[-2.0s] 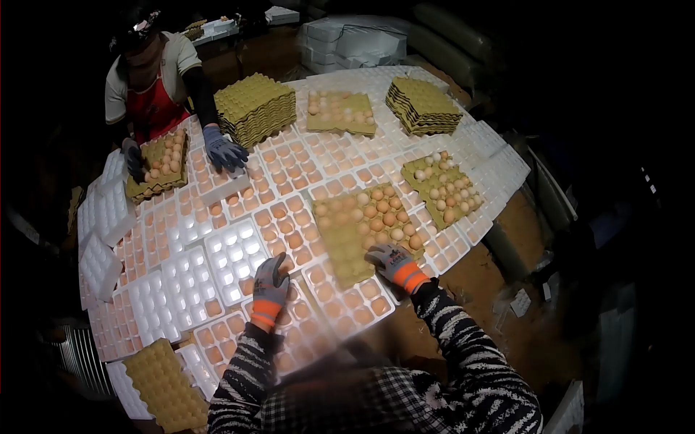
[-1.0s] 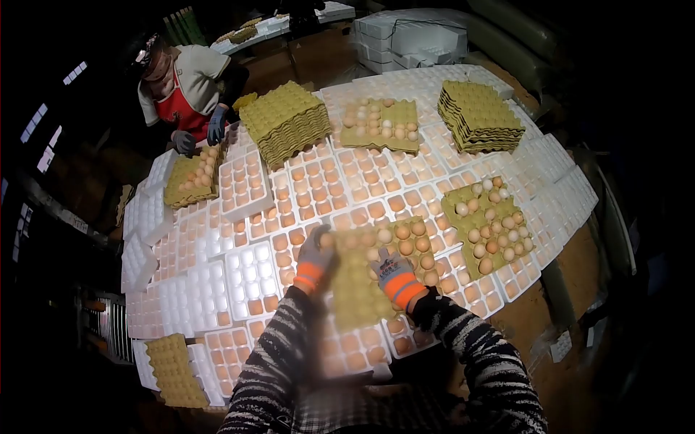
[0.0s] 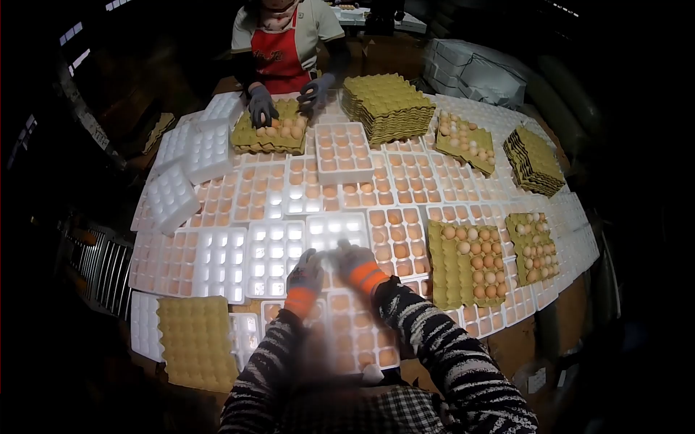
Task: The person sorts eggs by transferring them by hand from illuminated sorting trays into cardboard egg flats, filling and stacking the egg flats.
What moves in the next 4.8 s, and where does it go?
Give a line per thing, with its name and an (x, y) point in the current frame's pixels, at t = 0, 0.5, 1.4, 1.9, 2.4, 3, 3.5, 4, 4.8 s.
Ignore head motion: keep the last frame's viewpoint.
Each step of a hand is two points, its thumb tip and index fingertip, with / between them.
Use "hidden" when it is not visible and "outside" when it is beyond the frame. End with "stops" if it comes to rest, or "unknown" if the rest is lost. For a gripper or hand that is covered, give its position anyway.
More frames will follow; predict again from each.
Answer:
left hand: (321, 269)/(323, 253) (326, 247)/(327, 229) (460, 227)/(456, 215) (461, 227)/(458, 217) (484, 252)/(479, 242) (410, 271)/(405, 263) (335, 245)/(330, 232) (300, 204)/(291, 187) (409, 280)/(406, 260)
right hand: (336, 263)/(333, 255) (353, 245)/(348, 234) (478, 238)/(477, 228) (535, 236)/(537, 230) (487, 250)/(486, 243) (485, 237)/(486, 227) (362, 224)/(356, 216) (305, 199)/(301, 190) (505, 272)/(507, 270)

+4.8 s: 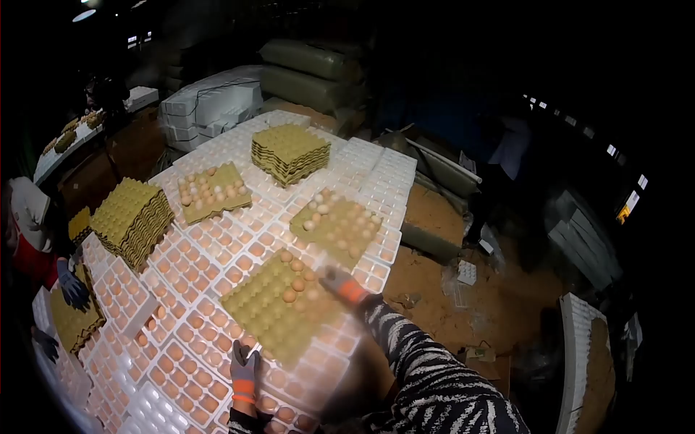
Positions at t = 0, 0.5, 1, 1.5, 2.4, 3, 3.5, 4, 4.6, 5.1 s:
yellow-green cardboard egg flat: (282, 304) (268, 329) (226, 398) stops
brown egg: hidden hidden hidden (231, 425) (229, 395) outside hidden hidden hidden hidden
left hand: (254, 357)/(237, 342) (249, 379)/(225, 364) outside/(188, 427) (236, 427)/(227, 418) (233, 404)/(221, 391) outside (153, 433)/(135, 419) (172, 425)/(161, 410) (246, 363)/(234, 350) (227, 351)/(218, 340)
right hand: (319, 281)/(322, 274) (311, 308)/(311, 305) (268, 392)/(263, 374) (271, 412)/(259, 398) (239, 388)/(228, 382) outside (163, 433)/(155, 426) (229, 389)/(231, 370) (264, 383)/(272, 372) (282, 397)/(263, 381)

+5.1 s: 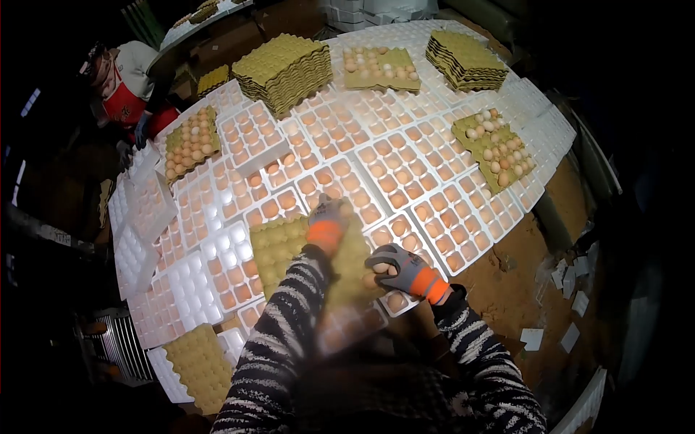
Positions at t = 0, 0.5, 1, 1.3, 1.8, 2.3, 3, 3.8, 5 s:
yellow-green cardboard egg flat: (315, 260) (315, 260) (315, 260) (315, 260) (323, 255) (270, 254) (208, 326) (323, 194) (323, 194)
cardboard flat of eggs: hidden hidden hidden hidden hidden hidden (230, 403) (230, 403) (262, 389)
brown egg: (345, 209) (223, 252) hidden hidden hidden hidden hidden hidden hidden
brown egg: (371, 280) (286, 270) hidden hidden hidden hidden hidden hidden hidden
left hand: (344, 216)/(341, 202) (226, 259)/(217, 248) (228, 248)/(221, 229) (173, 286)/(162, 272) (190, 381)/(176, 378) (182, 382)/(172, 375) (161, 364)/(157, 354) outside (242, 397)/(244, 394)
right hand: (376, 283)/(368, 259) (294, 282)/(287, 256) (236, 243)/(235, 236) (195, 252)/(192, 245) (267, 314)/(266, 272) (228, 347)/(194, 322) (244, 405)/(217, 402) (225, 379)/(208, 374) (272, 383)/(276, 377)

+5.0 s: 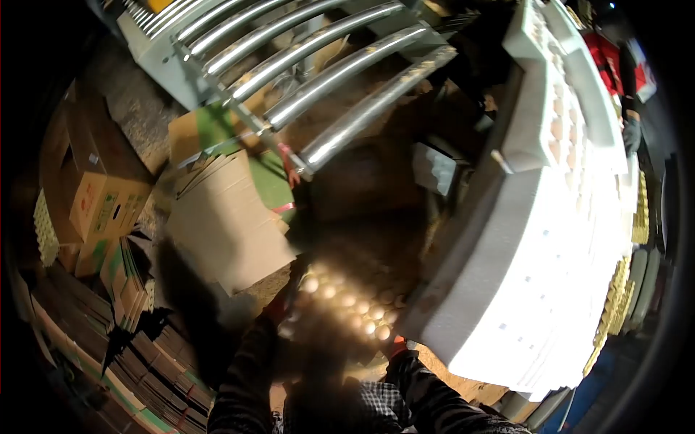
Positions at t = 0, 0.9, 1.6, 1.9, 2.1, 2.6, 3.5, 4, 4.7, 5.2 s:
cardboard flat of eggs: (342, 315) outside (604, 338) (603, 335) (623, 334) stops
pale egg: hidden hidden hidden hidden hidden (626, 364) (640, 321) hidden hidden hidden
brown egg: hidden hidden hidden hidden hidden (629, 331) (635, 296) (637, 278) hidden hidden
left hand: (285, 287)/(284, 281) outside/(523, 426) (630, 299)/(623, 306) (637, 298)/(627, 308) (619, 345)/(628, 324) (624, 340)/(634, 325) (618, 329)/(628, 308) (632, 287)/(642, 267) (620, 212)/(624, 202) (624, 310)/(632, 296)
right hand: (377, 328)/(381, 322) (597, 385)/(594, 362) (604, 360)/(600, 351) (600, 350)/(595, 344) (623, 364)/(631, 354) (626, 364)/(631, 353) (640, 330)/(640, 319) (629, 227)/(630, 215) (651, 237)/(656, 223) (634, 317)/(634, 311)

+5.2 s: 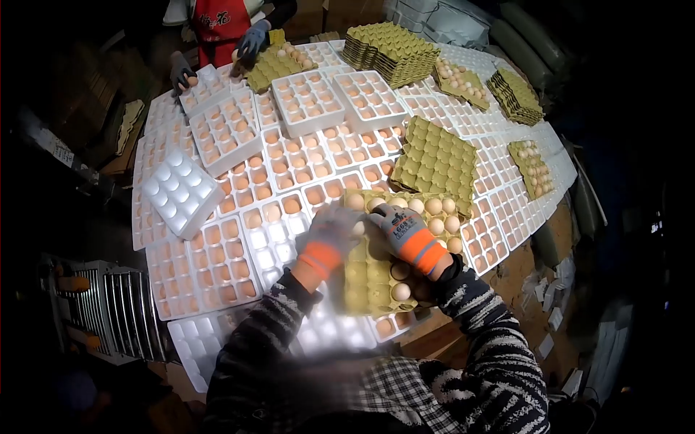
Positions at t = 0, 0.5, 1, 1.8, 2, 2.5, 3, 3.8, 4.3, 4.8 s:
left hand: (359, 239)/(360, 211) (354, 215)/(349, 192) (390, 206)/(390, 193) (264, 248)/(254, 234) (268, 252)/(264, 237) (273, 258)/(262, 240) (289, 260)/(276, 242) (295, 313)/(282, 288) (248, 368)/(232, 338) (217, 389)/(193, 374)
right hand: (375, 231)/(371, 225) (379, 220)/(377, 206) (422, 209)/(420, 200) (281, 228)/(282, 222) (284, 248)/(275, 241) (298, 227)/(292, 217) (271, 251)/(269, 254) (310, 237)/(309, 226) unknown

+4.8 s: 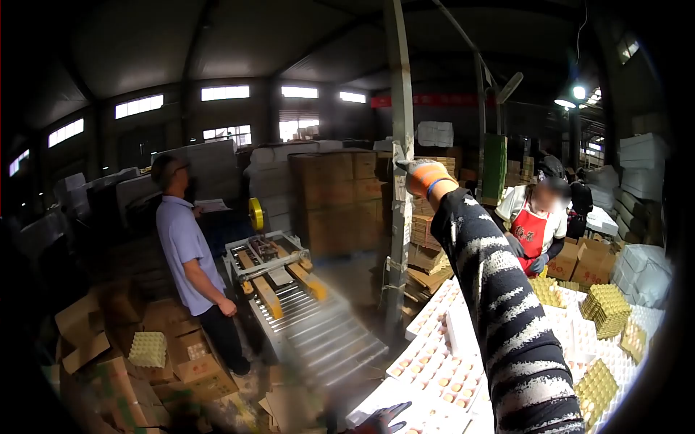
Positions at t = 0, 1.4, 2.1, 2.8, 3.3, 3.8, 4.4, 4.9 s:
pale egg: hidden (556, 426) (563, 414) (433, 407) hidden hidden hidden hidden
pale egg: hidden hidden hidden hidden hidden hidden (565, 395) (575, 412)
left hand: (404, 424)/(408, 404) (551, 431)/(560, 418) (558, 421)/(565, 406) (432, 409)/(435, 400) (439, 421)/(449, 407) (481, 421)/(490, 406) (567, 404)/(574, 392) (575, 418)/(580, 410)
right hand: (416, 181)/(411, 173) outside/(565, 430) (570, 420)/(571, 416) (461, 423)/(462, 413) (450, 430)/(449, 417) (576, 424)/(580, 415) (590, 415)/(592, 407) (597, 400)/(599, 389)

